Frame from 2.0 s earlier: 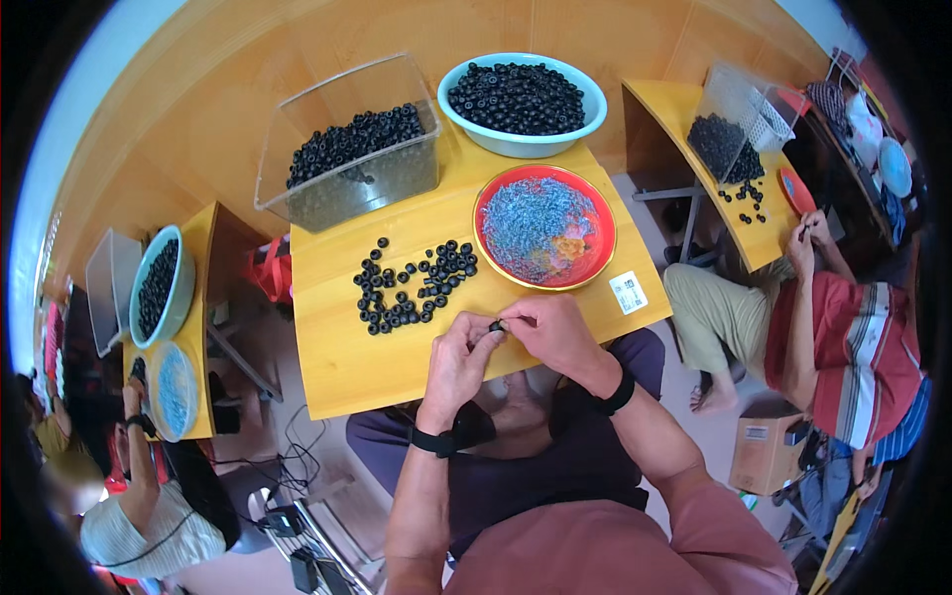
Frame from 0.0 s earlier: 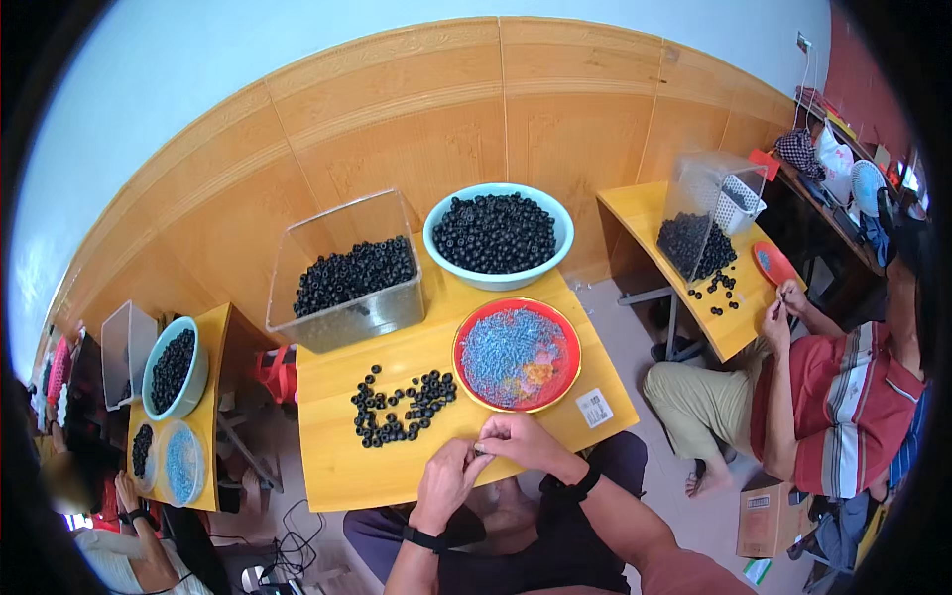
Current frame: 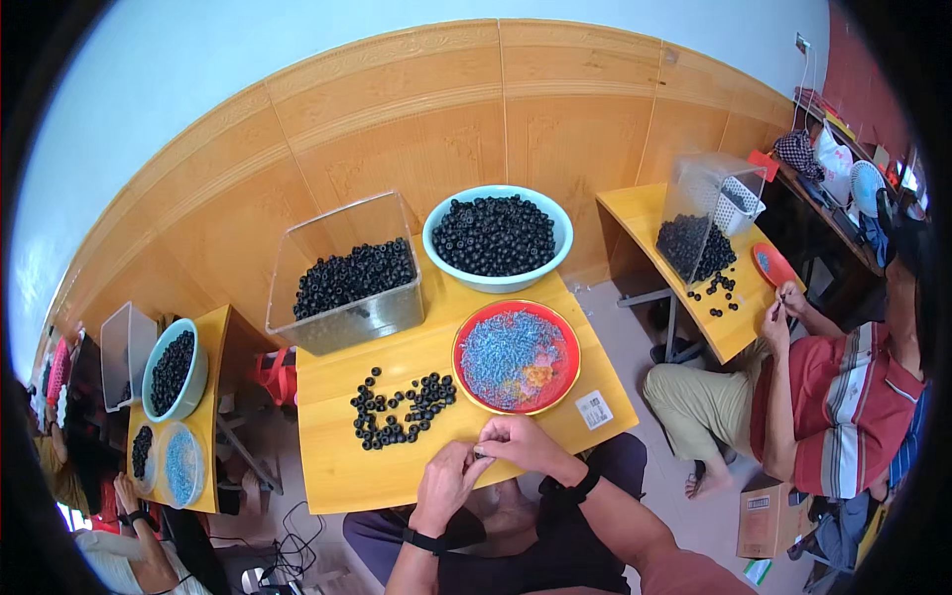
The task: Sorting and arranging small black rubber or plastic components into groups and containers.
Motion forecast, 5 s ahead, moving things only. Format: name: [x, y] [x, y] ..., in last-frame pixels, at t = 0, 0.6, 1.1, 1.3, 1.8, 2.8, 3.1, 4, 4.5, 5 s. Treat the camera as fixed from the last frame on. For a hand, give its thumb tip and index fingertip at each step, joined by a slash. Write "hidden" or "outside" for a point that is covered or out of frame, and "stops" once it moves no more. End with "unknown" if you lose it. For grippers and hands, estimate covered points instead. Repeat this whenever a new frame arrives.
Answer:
black plastic wheel: [479, 454] [484, 443] [487, 452] [493, 447] [508, 435] hidden hidden hidden hidden hidden
black plastic wheel: hidden hidden hidden hidden hidden hidden [454, 419] [481, 450] stops
left hand: [491, 459]/[471, 459] [493, 450]/[482, 436] [494, 456]/[481, 444] [496, 454]/[481, 450] [502, 456]/[482, 432] [459, 441]/[456, 454] [445, 436]/[440, 426] [485, 456]/[476, 448] [482, 453]/[477, 443] [477, 453]/[472, 442]
right hand: [480, 447]/[481, 446] [489, 439]/[489, 440] [489, 446]/[489, 442] [491, 443]/[492, 440] [513, 439]/[507, 431] [462, 407]/[461, 402] [464, 427]/[463, 420] [483, 448]/[486, 439] [577, 346]/[575, 340] [556, 365]/[557, 356]

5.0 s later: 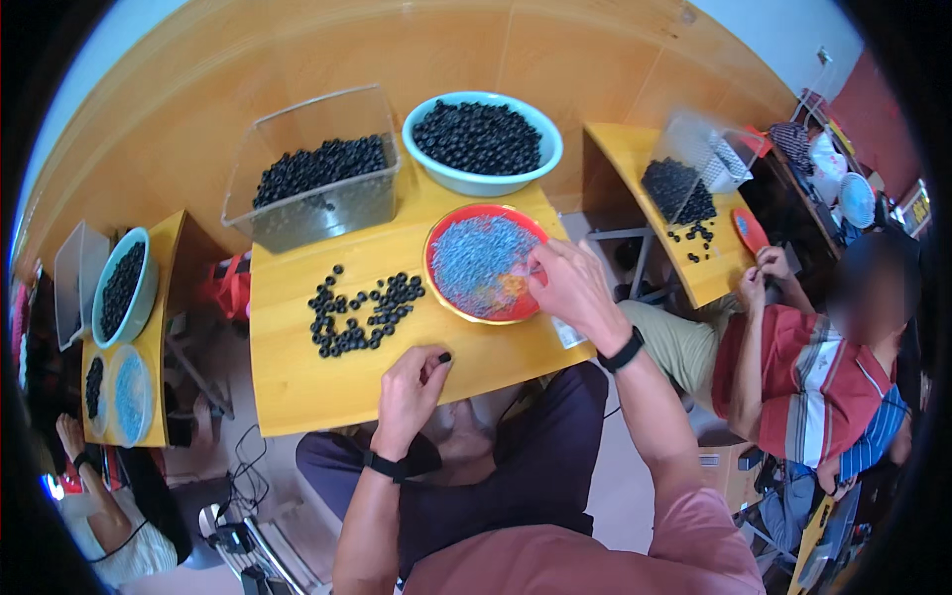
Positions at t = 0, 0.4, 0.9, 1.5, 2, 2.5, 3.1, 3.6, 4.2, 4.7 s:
black plastic wheel: [445, 357] [425, 345] [444, 355] [446, 352] [448, 354] [446, 348] [441, 343] [406, 338] [423, 348] [435, 356]
left hand: [445, 365]/[440, 352] [430, 350]/[421, 343] [445, 360]/[435, 352] [445, 359]/[438, 348] [449, 362]/[444, 348] [449, 357]/[441, 341] [446, 352]/[438, 341] [413, 340]/[402, 336] [429, 353]/[421, 349] [439, 360]/[430, 352]
right hand: [537, 276]/[539, 267] [475, 366]/[480, 357] [471, 365]/[473, 355] [467, 349]/[464, 345] [458, 349]/[458, 345] [453, 342]/[454, 337] [446, 315]/[448, 309] [425, 310]/[425, 306] [438, 353]/[437, 343] [458, 352]/[454, 345]

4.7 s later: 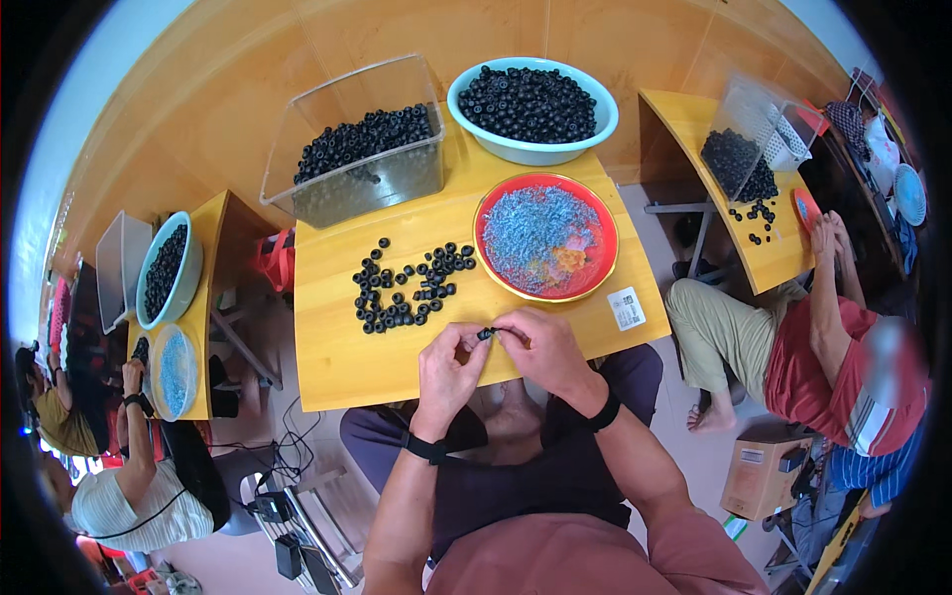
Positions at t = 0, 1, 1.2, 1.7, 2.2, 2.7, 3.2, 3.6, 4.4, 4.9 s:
black plastic wheel: [482, 335] [466, 323] [469, 320] [488, 333] [490, 335] [495, 336] [494, 332] [491, 332] [485, 329] [483, 323]
left hand: [486, 339]/[477, 331] [475, 330]/[467, 323] [473, 325]/[466, 318] [490, 340]/[483, 329] [493, 342]/[485, 330] [496, 345]/[492, 328] [498, 340]/[492, 327] [498, 340]/[493, 332] [487, 331]/[485, 332] [484, 328]/[482, 324]

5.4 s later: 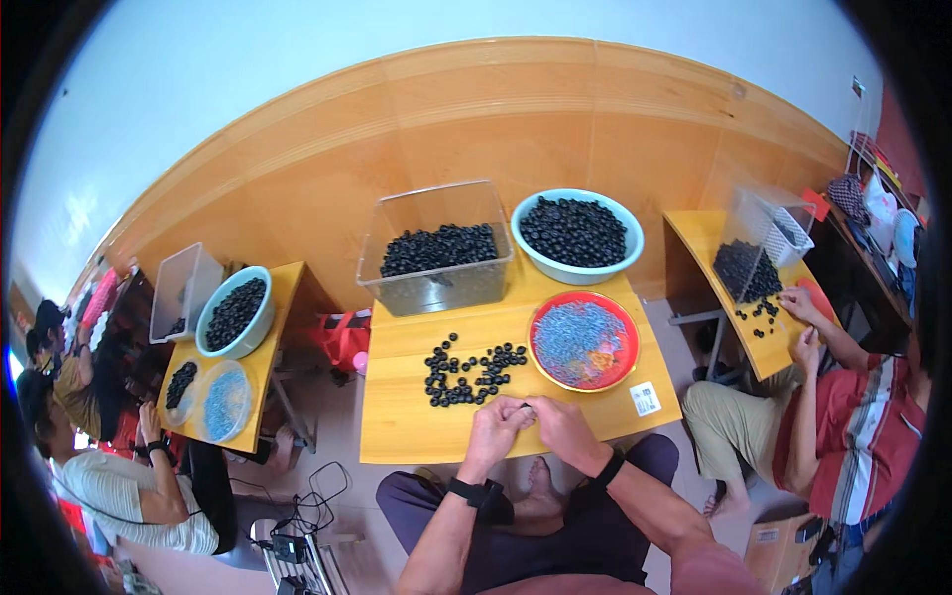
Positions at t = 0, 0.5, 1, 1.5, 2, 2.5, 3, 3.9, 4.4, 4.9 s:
black plastic wheel: [525, 406] [532, 413] [528, 427] [529, 431] [536, 437] [527, 423] [535, 434] hidden hidden hidden
left hand: [527, 407]/[527, 407] [535, 420]/[527, 403] [539, 432]/[528, 418] [540, 436]/[527, 429] [544, 440]/[531, 432] [536, 432]/[518, 426] [543, 440]/[525, 434] [548, 438]/[529, 428] [540, 423]/[525, 427] [524, 414]/[514, 407]
right hand: [536, 415]/[529, 406] [541, 404]/[540, 398] [532, 423]/[536, 419] [534, 428]/[538, 427] [537, 432]/[542, 430] [537, 424]/[537, 419] [541, 434]/[542, 429] [582, 394]/[580, 388] [532, 364]/[525, 359] [519, 385]/[523, 378]

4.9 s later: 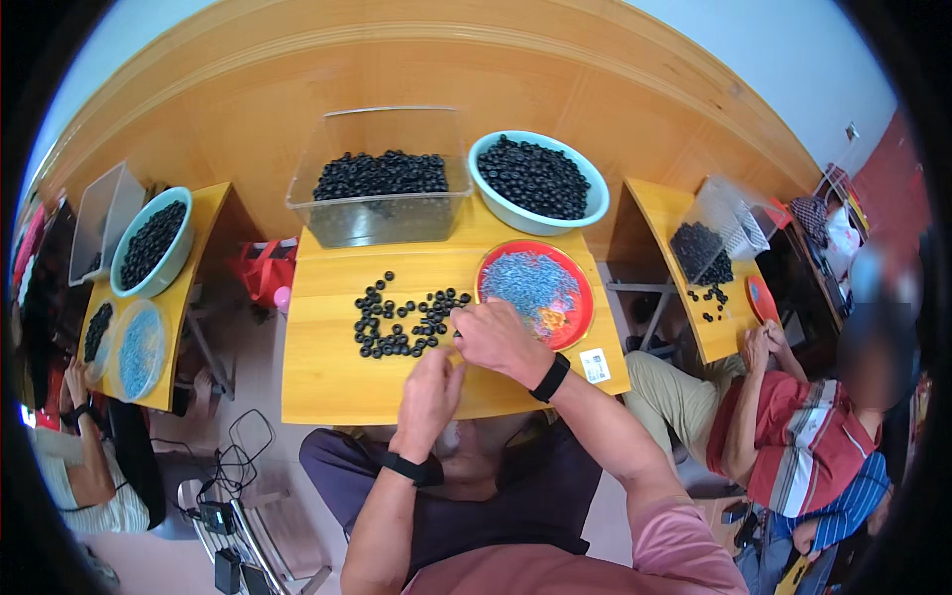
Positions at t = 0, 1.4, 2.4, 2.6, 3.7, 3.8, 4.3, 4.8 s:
black plastic wheel: [458, 335] [462, 374] stops
right hand: [460, 336]/[465, 328] [534, 335]/[535, 334] [578, 322]/[574, 318] [577, 323]/[569, 321] [484, 379]/[482, 375] [487, 380]/[486, 374] [482, 375]/[479, 362] [478, 376]/[484, 367]

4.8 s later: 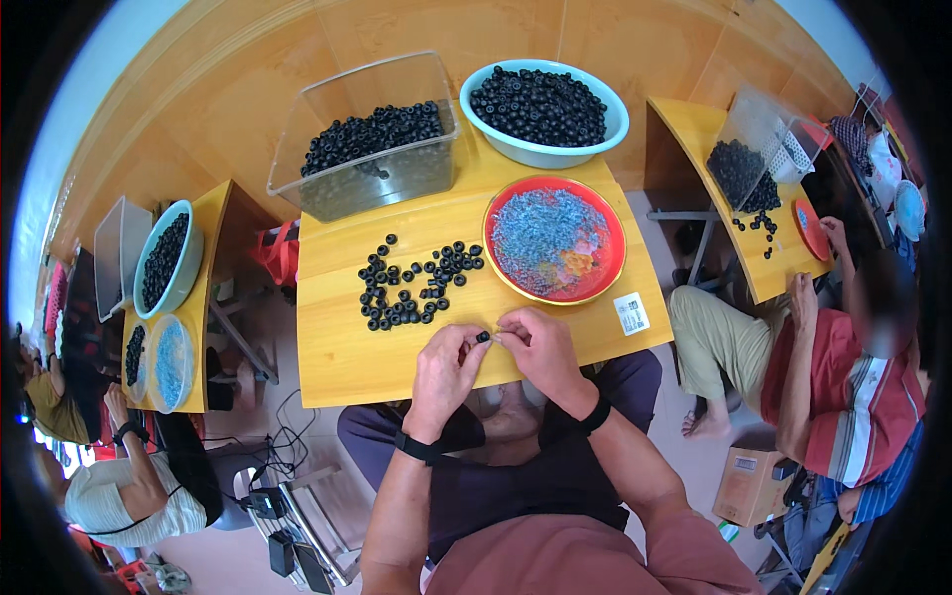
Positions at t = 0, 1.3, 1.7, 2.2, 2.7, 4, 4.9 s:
black plastic wheel: [482, 336] [488, 338] [489, 332] [484, 329] [485, 334] [475, 329] [490, 354]
small black wheel piece: hidden hidden hidden [446, 271] [500, 333] hidden hidden
left hand: [485, 344]/[477, 335] [493, 344]/[488, 332] [488, 340]/[481, 328] [488, 337]/[479, 325] [488, 341]/[482, 330] [482, 335]/[477, 330] [507, 362]/[488, 349]
right hand: [499, 335]/[506, 325] [495, 338]/[499, 330] [436, 283]/[439, 278] [457, 271]/[455, 265] [504, 336]/[506, 327] [489, 334]/[480, 326] [496, 350]/[499, 345]

